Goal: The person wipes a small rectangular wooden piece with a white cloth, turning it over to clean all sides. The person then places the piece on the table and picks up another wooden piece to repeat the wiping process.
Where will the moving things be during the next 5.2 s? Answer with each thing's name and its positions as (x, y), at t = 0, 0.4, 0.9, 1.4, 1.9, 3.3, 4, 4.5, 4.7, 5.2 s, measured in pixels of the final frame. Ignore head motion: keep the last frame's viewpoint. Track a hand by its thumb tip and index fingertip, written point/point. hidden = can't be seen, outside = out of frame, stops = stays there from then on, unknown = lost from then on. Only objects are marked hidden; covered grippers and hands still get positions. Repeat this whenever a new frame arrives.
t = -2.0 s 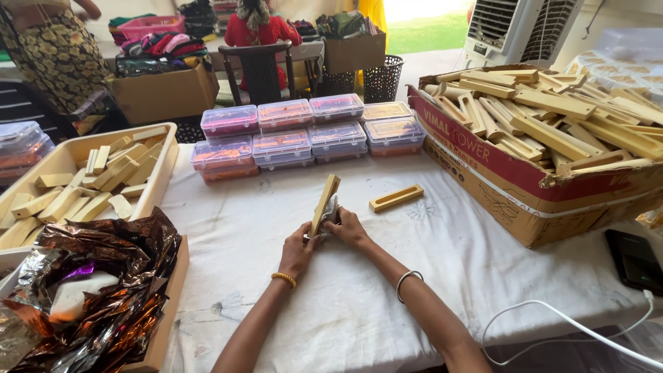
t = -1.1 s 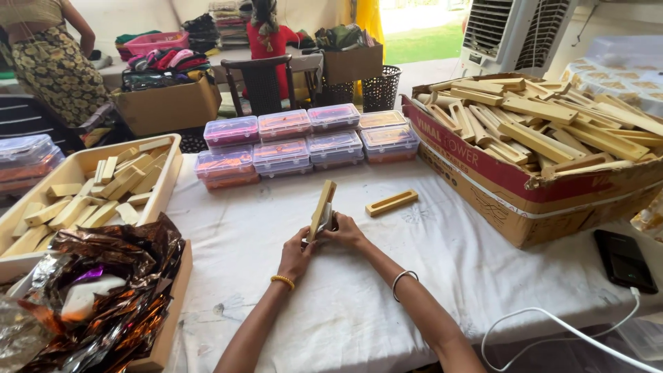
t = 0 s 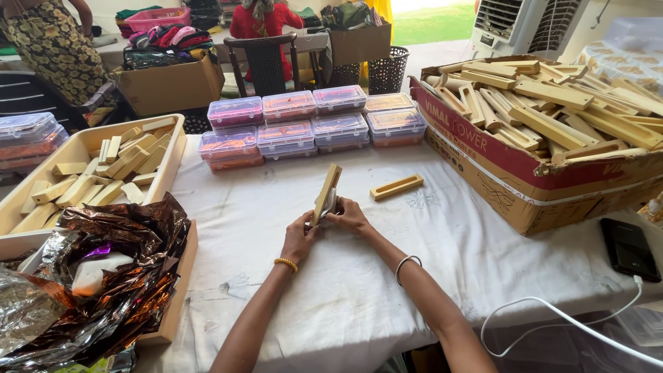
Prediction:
grooved rectangular wooden piece: (326, 194) (332, 198) (330, 194) (334, 196) (331, 197) (326, 209) (324, 214) (320, 213) (327, 217) (310, 209)
small white cloth: (329, 204) (345, 188) (346, 181) (330, 207) (325, 216) (334, 209) (331, 211) (333, 215) (327, 207) (334, 227)
left hand: (317, 228)/(314, 209) (318, 231)/(318, 210) (314, 225)/(314, 208) (311, 223)/(312, 208) (305, 212)/(304, 202) (299, 209)/(291, 203) (303, 210)/(295, 204) (313, 215)/(298, 192) (310, 210)/(304, 192) (299, 209)/(292, 187)
right hand: (327, 216)/(329, 203) (340, 193)/(340, 187) (338, 189)/(340, 182) (324, 212)/(324, 204) (322, 220)/(326, 213) (335, 219)/(335, 203) (333, 219)/(329, 206) (335, 219)/(332, 211) (328, 211)/(331, 195) (336, 227)/(332, 223)

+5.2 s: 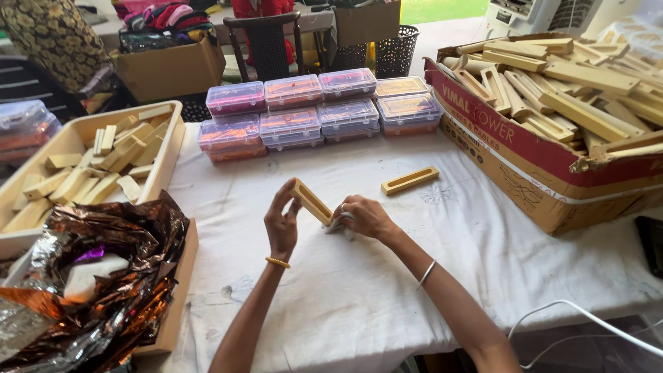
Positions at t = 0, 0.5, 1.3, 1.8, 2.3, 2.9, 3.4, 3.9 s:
small white cloth: (338, 221) (325, 203) (327, 199) (324, 194) (324, 205) (329, 222) (337, 224) (320, 210)
left hand: (301, 202)/(293, 180) (309, 202)/(304, 181) (316, 205)/(312, 183) (310, 202)/(302, 181) (313, 204)/(306, 183) (297, 198)/(294, 178) (302, 202)/(304, 181) (300, 203)/(301, 183)
right hand: (340, 220)/(335, 216) (331, 197)/(330, 186) (332, 198)/(337, 183) (327, 201)/(331, 179) (332, 209)/(320, 195) (326, 224)/(323, 209) (334, 216)/(332, 212) (338, 205)/(325, 197)

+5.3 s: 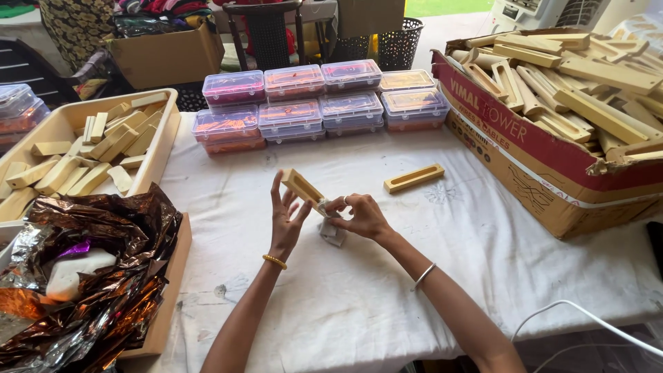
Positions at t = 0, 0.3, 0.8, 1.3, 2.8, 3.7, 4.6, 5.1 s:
grooved rectangular wooden piece: (308, 194) (296, 201) (320, 153) (334, 171) (343, 174) (356, 176) (362, 180) (367, 168)
small white cloth: (330, 226) (342, 199) (306, 142) (347, 167) (360, 160) (391, 146) (390, 154) (362, 173)
left hand: (311, 202)/(281, 173) (304, 203)/(300, 192) (319, 165)/(323, 167) (334, 182)/(329, 169) (328, 178)/(329, 164) (339, 185)/(333, 211) (345, 195)/(350, 216) (343, 194)/(349, 215)
right hand: (330, 221)/(327, 208) (349, 191)/(346, 181) (313, 161)/(311, 151) (352, 151)/(352, 151) (369, 138)/(360, 159) (411, 136)/(385, 134) (407, 138)/(387, 142) (366, 148)/(358, 157)

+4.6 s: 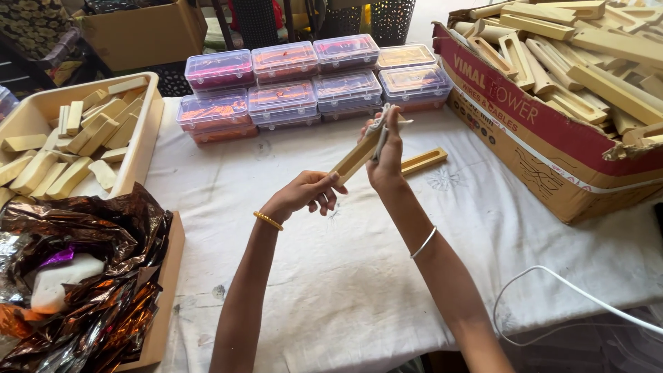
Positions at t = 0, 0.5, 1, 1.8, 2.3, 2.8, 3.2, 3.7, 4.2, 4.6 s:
grooved rectangular wooden piece: (353, 159) (358, 146) (349, 132) (357, 139) (360, 154) (317, 147) (319, 155) (328, 179) (324, 178) (315, 177)
small white cloth: (381, 131) (353, 151) (335, 157) (342, 156) (368, 147) (328, 158) (321, 155) (320, 172) (322, 167) (323, 183)
left hand: (336, 174)/(342, 194) (334, 173)/(340, 194) (328, 166)/(333, 190) (322, 165)/(331, 186) (326, 171)/(332, 197) (307, 147)/(289, 113) (319, 156)/(305, 121) (292, 149)/(289, 134) (319, 170)/(318, 146) (314, 165)/(301, 151)
right hand: (399, 113)/(379, 119) (357, 125)/(349, 134) (333, 132)/(328, 142) (337, 132)/(335, 146) (364, 126)/(362, 127) (307, 170)/(320, 156) (302, 168)/(315, 149) (304, 194)/(314, 172) (304, 180)/(311, 165) (308, 201)/(320, 184)

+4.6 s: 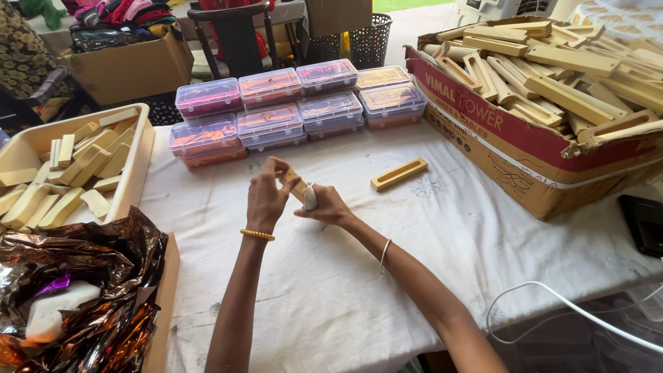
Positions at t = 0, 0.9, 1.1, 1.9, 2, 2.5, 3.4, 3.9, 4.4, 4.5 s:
grooved rectangular wooden piece: (301, 192) (299, 188) (288, 184) (282, 159) (291, 164) (304, 163) (301, 163) (298, 163) (296, 166) (297, 170)
small white cloth: (310, 198) (313, 188) (298, 186) (323, 143) (327, 146) (344, 141) (339, 141) (335, 145) (333, 152) (333, 154)
left hand: (300, 180)/(286, 168) (284, 199)/(274, 178) (291, 196)/(285, 175) (272, 173)/(254, 153) (285, 174)/(270, 155) (296, 175)/(290, 174) (298, 181)/(275, 164) (294, 182)/(276, 162) (292, 181)/(272, 161) (293, 187)/(273, 169)
right hand: (296, 216)/(306, 199) (300, 211)/(305, 187) (288, 210)/(294, 183) (322, 152)/(318, 134) (330, 138)/(325, 142) (347, 132)/(339, 139) (335, 131)/(330, 142) (334, 132)/(330, 142) (335, 138)/(328, 147) (329, 143)/(327, 155)

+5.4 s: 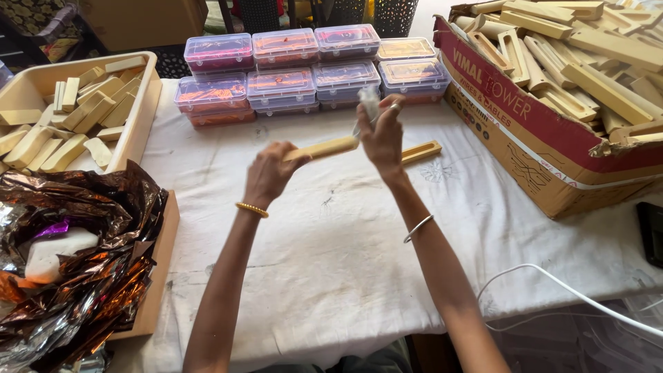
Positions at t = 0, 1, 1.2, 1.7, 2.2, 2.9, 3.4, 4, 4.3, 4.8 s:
grooved rectangular wooden piece: (319, 151) (318, 172) (313, 176) (317, 174) (317, 172) (319, 175) (322, 176) (320, 179) (324, 171) (321, 172)
small white cloth: (368, 108) (337, 162) (316, 179) (336, 169) (339, 168) (317, 164) (317, 156) (309, 180) (341, 167) (328, 167)
left hand: (308, 159)/(295, 158) (307, 190)/(302, 170) (304, 191)/(299, 172) (304, 192)/(301, 172) (303, 192)/(299, 172) (304, 190)/(284, 166) (302, 189)/(285, 168) (302, 189)/(282, 164) (308, 187)/(288, 167) (306, 185)/(283, 164)
right hand: (361, 107)/(380, 103) (323, 157)/(341, 162) (300, 175)/(314, 176) (316, 161)/(334, 170) (335, 178)/(333, 165) (330, 174)/(314, 166) (329, 152)/(322, 137) (316, 172)/(311, 167) (349, 161)/(346, 156) (336, 169)/(328, 158)

